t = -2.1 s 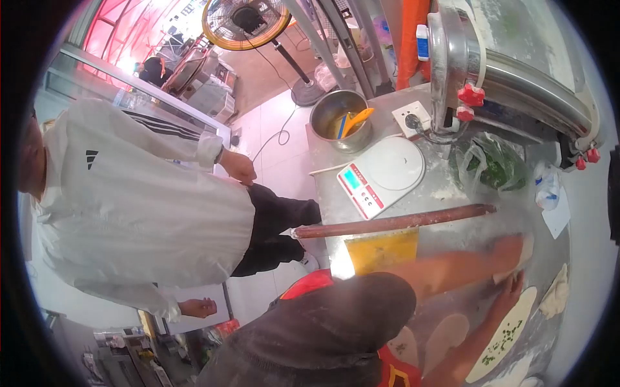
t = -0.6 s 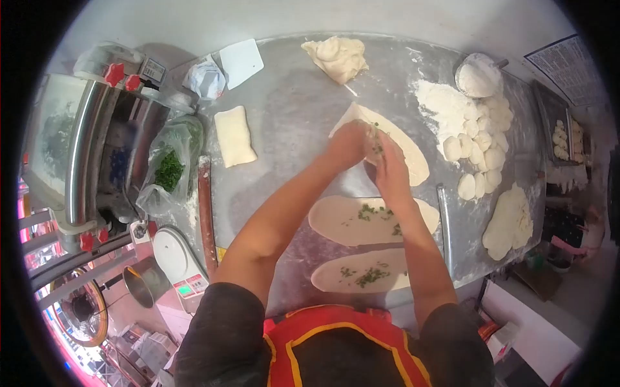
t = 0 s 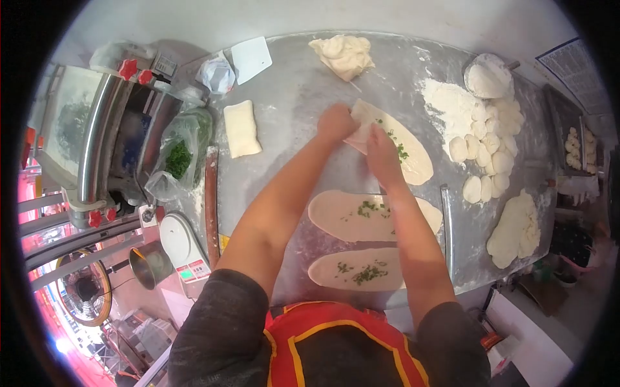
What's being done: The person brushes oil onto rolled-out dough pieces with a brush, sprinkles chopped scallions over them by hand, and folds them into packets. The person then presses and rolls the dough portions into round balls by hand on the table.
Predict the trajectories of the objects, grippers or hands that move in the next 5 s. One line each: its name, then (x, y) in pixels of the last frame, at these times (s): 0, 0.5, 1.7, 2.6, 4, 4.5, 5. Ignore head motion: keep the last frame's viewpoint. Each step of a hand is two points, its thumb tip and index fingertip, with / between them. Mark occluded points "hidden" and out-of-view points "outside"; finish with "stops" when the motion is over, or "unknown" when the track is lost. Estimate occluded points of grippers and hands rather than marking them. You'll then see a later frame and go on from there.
scallion dough piece: (389, 141) (402, 148) (389, 144) stops
scallion dough piece: (374, 217) (374, 217) (374, 217) (375, 213) (392, 219) (395, 218) (406, 218)
left hand: (358, 123)/(347, 117) (378, 139)/(381, 125) (308, 176)/(308, 166) (317, 215)/(308, 207) (352, 220)/(344, 211) (361, 223)/(348, 221) (383, 229)/(382, 212)
right hand: (370, 135)/(373, 125) (392, 145)/(397, 139) (418, 172)/(422, 159) (431, 245)/(444, 229) (370, 254)/(378, 230) (373, 240)/(373, 222) (399, 226)/(409, 208)

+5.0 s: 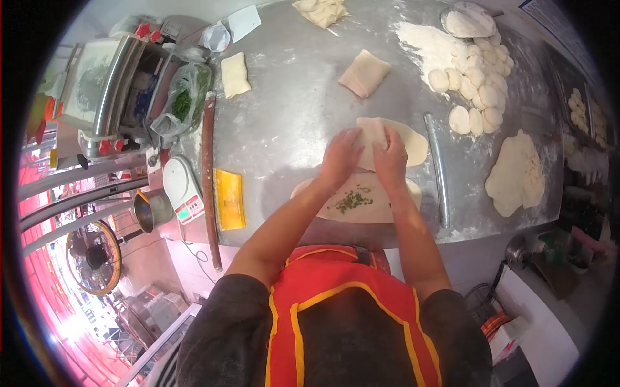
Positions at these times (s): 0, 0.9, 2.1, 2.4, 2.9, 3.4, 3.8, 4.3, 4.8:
scallion dough piece: (387, 143) (410, 142) stops
scallion dough piece: (356, 198) (356, 198) (359, 195) (358, 195) (374, 197) (373, 194) (384, 202) (386, 199) (374, 195)
left hand: (360, 147)/(358, 130) (406, 135)/(404, 140) (304, 196)/(296, 192) (307, 196)/(297, 195) (336, 196)/(334, 190) (333, 199)/(329, 191) (361, 214)/(364, 202) (368, 210)/(376, 195) (360, 200)/(359, 192)
right hand: (377, 144)/(385, 127) (411, 149)/(422, 136) (367, 230)/(378, 211) (352, 228)/(362, 211) (341, 231)/(346, 208) (345, 215)/(347, 201) (367, 207)/(364, 199) (415, 204)/(427, 196) (378, 204)/(380, 199)

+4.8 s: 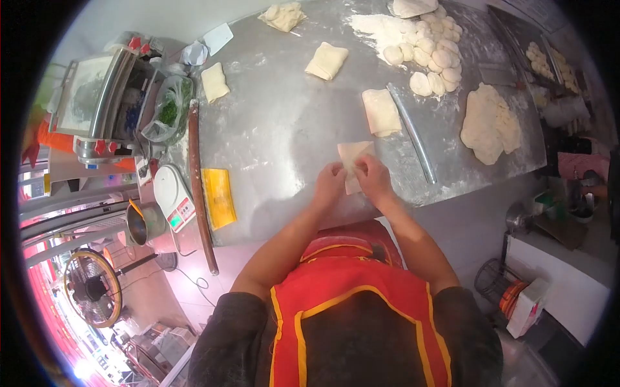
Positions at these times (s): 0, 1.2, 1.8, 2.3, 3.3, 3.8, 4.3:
scallion dough piece: (382, 111) (382, 111) (382, 110) (328, 101) (272, 111) (273, 110) (324, 98)
scallion dough piece: (356, 164) (254, 70) stops
left hand: (343, 171)/(341, 166) (247, 82)/(234, 75) (382, 110)/(381, 112) (329, 106)/(324, 98) (271, 110)/(266, 107) (272, 105)/(271, 101) (322, 97)/(309, 88)
right hand: (359, 168)/(360, 162) (399, 116)/(404, 102) (400, 121)/(405, 112) (364, 100)/(369, 94) (344, 32)/(354, 21) (331, 100)/(331, 83) (335, 93)/(336, 79)

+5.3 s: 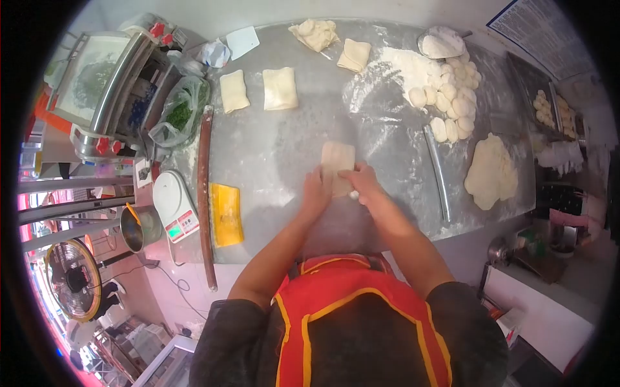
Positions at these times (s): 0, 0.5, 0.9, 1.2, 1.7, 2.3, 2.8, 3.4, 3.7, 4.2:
scallion dough piece: (337, 168) (336, 159) (337, 165) (337, 162) (322, 159) (348, 168) (346, 164) (352, 144) (349, 150) (343, 145)
left hand: (329, 172)/(327, 169) (324, 142)/(317, 133) (329, 173)/(332, 153) (326, 167)/(327, 151) (294, 188)/(292, 182) (344, 152)/(339, 144) (339, 172)/(345, 156) (339, 164)/(346, 154) (357, 145)/(352, 124) (353, 151)/(349, 126)
right hand: (338, 172)/(343, 169) (348, 142)/(351, 130) (341, 173)/(341, 152) (343, 166)/(343, 150) (326, 146)/(332, 139) (356, 157)/(356, 148) (352, 173)/(350, 158) (368, 151)/(364, 142) (382, 148)/(373, 148) (376, 125)/(366, 137)

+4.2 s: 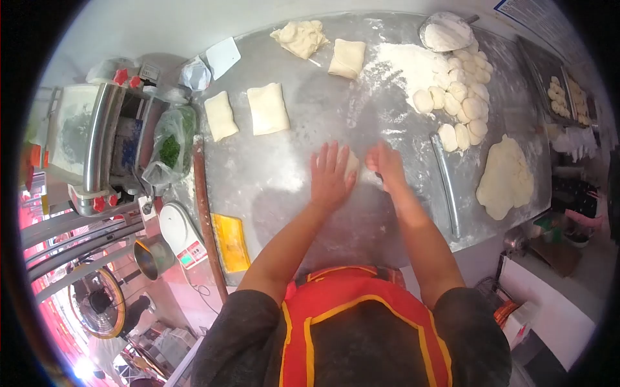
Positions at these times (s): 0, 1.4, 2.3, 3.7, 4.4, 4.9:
scallion dough piece: (347, 58) (347, 58) (361, 58) (330, 202) (328, 203) (336, 195)
scallion dough piece: (342, 167) (354, 188) (311, 95) stops
left hand: (353, 174)/(346, 147) (340, 194)/(333, 179) (313, 138)/(307, 126) (317, 188)/(314, 173) (330, 223)/(333, 219) (309, 197)/(308, 192)
right hand: (377, 142)/(367, 153) (355, 189)/(367, 170) (362, 52)/(370, 52) (333, 186)/(328, 168) (317, 208)/(306, 194) (359, 190)/(368, 187)

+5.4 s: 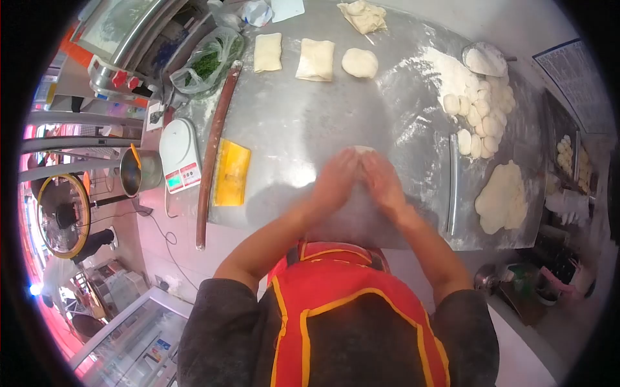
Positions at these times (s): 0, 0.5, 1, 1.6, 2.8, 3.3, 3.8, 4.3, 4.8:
scallion dough piece: (361, 163) (360, 158) (409, 119) (404, 121) (405, 43) stops
scallion dough piece: (316, 60) (316, 60) (316, 60) (316, 60) (316, 61) (373, 112) (367, 151) (368, 156) (353, 172)
left hand: (351, 176)/(357, 157) (349, 145)/(343, 143) (407, 131)/(409, 115) (405, 109)/(398, 91) (316, 63)/(308, 60) (365, 114)/(359, 104) (354, 137)/(348, 127) (360, 176)/(366, 156) (339, 195)/(342, 198)
right hand: (365, 175)/(365, 157) (390, 174)/(383, 172) (446, 139)/(435, 138) (448, 125)/(440, 128) (397, 89)/(407, 76) (397, 124)/(403, 112) (383, 140)/(393, 126) (369, 174)/(374, 155) (342, 169)/(338, 155)

